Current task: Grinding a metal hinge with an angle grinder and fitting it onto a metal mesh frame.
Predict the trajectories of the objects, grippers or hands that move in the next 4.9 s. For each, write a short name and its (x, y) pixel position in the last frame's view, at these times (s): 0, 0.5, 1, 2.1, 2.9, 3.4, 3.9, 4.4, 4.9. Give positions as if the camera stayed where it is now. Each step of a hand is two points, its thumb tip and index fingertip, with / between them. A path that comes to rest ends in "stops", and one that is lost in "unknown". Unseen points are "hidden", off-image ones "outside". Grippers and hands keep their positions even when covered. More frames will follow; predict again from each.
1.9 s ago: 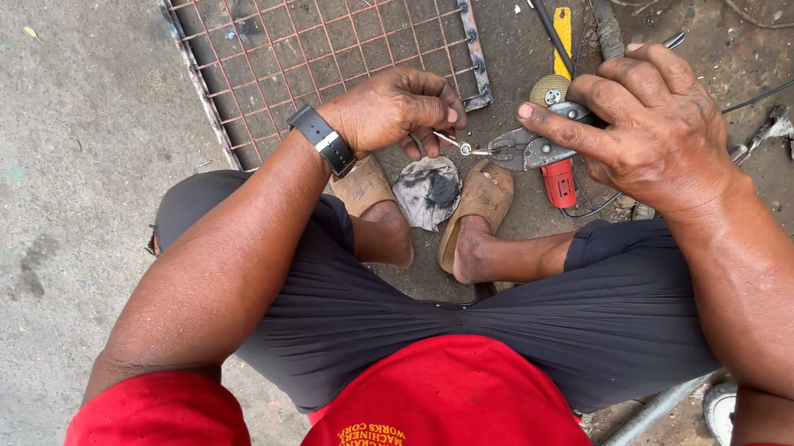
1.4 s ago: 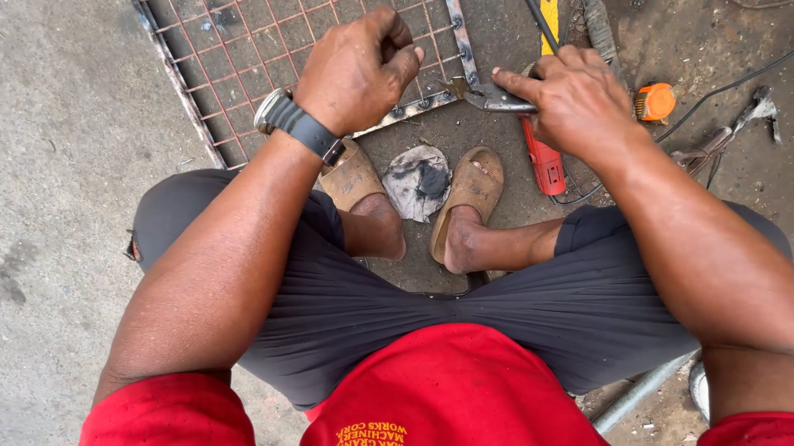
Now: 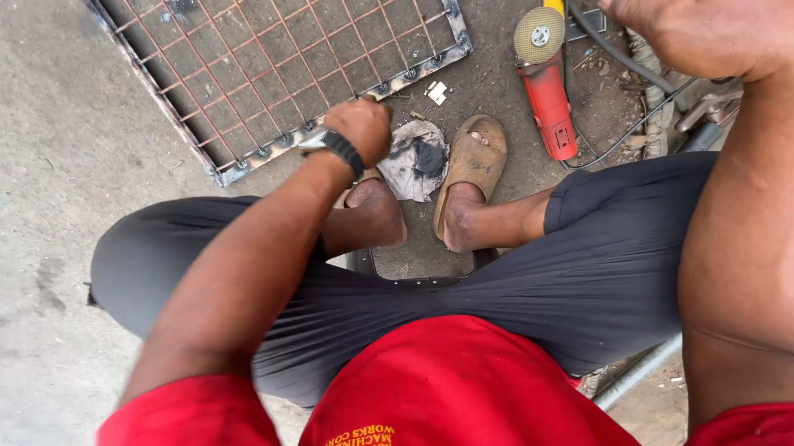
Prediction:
locking pliers: (517, 44) outside (644, 5) (482, 94) (467, 103) (469, 99) (469, 104) (486, 78) outside
brass hinge plate: (437, 92) (437, 92) (437, 92) (437, 92) (437, 92) (442, 94) (442, 99) (445, 99) (473, 3)
left hand: (376, 121)/(372, 122) (441, 111)/(426, 102) (439, 103)/(427, 107) (446, 116)/(443, 113) (452, 118)/(450, 118) (452, 115)/(448, 117) (456, 112)/(452, 120) (446, 114)/(451, 115) (457, 20)/(459, 17)
right hand: (640, 20)/(616, 12) (661, 32)/outside (667, 46)/outside (475, 116)/(477, 105) (467, 126)/(465, 113) (471, 121)/(463, 111) (475, 124)/(464, 115) (482, 99)/(479, 86) (580, 73)/(581, 9)

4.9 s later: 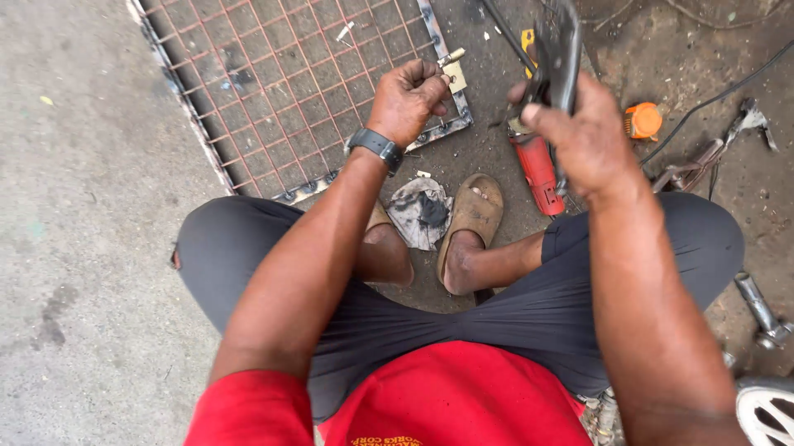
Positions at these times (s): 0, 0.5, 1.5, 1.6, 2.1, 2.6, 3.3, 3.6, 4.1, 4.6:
locking pliers: (561, 68) (468, 206) (467, 200) (467, 201) (476, 185) (533, 144) (542, 150) (565, 156) (577, 152) (550, 144)
brass hinge plate: (453, 73) (450, 146) (459, 147) (460, 146) (473, 127) (569, 82) (589, 98) (628, 107) (633, 104) (595, 91)
left hand: (442, 85)/(444, 84) (434, 158)/(438, 158) (445, 163)/(448, 161) (447, 163)/(449, 161) (445, 157)/(453, 147) (495, 255)/(475, 165) (484, 229)/(476, 167) (490, 219)/(475, 176) (499, 232)/(478, 224) (496, 239)/(476, 187)
right hand: (526, 118)/(525, 77) (454, 236)/(453, 221) (454, 229)/(453, 214) (454, 229)/(454, 214) (458, 206)/(464, 185) (499, 157)/(496, 146) (506, 160)/(506, 152) (539, 149)/(536, 147) (554, 142)/(540, 145) (517, 149)/(508, 156)

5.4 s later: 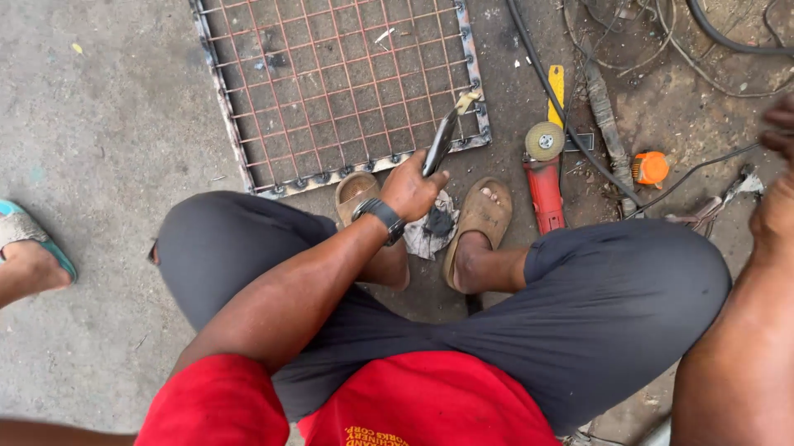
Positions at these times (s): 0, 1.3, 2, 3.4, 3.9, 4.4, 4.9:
locking pliers: (439, 144) (472, 111) (506, 74) (452, 128) (447, 148) stops
brass hinge plate: (466, 100) (507, 55) outside (482, 110) (477, 131) stops
red angle grinder: (545, 183) (662, 87) (607, 41) (694, 93) (554, 104) (537, 121) (532, 125)
left hand: (449, 179)/(440, 171) (482, 163)/(480, 150) (529, 154)/(511, 128) (441, 141)/(435, 137) (434, 160)/(429, 153) stops

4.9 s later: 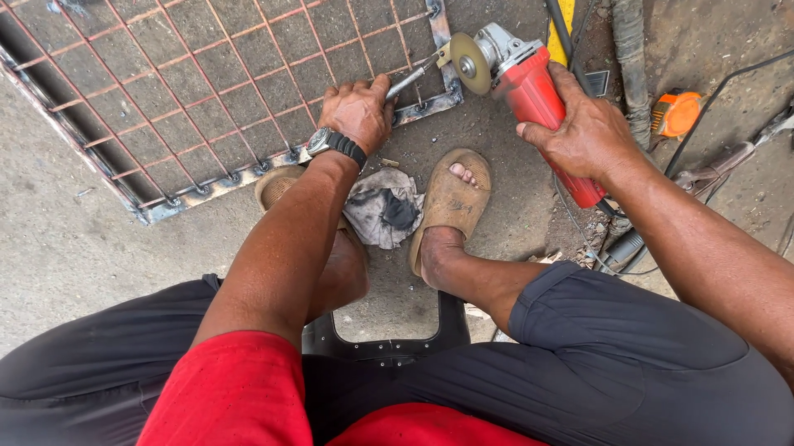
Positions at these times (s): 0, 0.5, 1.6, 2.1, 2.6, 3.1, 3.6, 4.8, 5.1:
brass hinge plate: (444, 55) (443, 59) (448, 58) (443, 64) (444, 67) (444, 68) (449, 59) (442, 71) (441, 72)
red angle grinder: (536, 98) (531, 98) (545, 94) (531, 104) (530, 99) (527, 94) (565, 73) (529, 102) (526, 100)
right hand: (526, 128)/(558, 65) (523, 127)/(555, 63) (536, 124)/(568, 58) (525, 134)/(555, 72) (522, 131)/(554, 67) (521, 125)/(554, 61) (551, 106)/(586, 31) (523, 135)/(553, 72) (520, 134)/(550, 71)

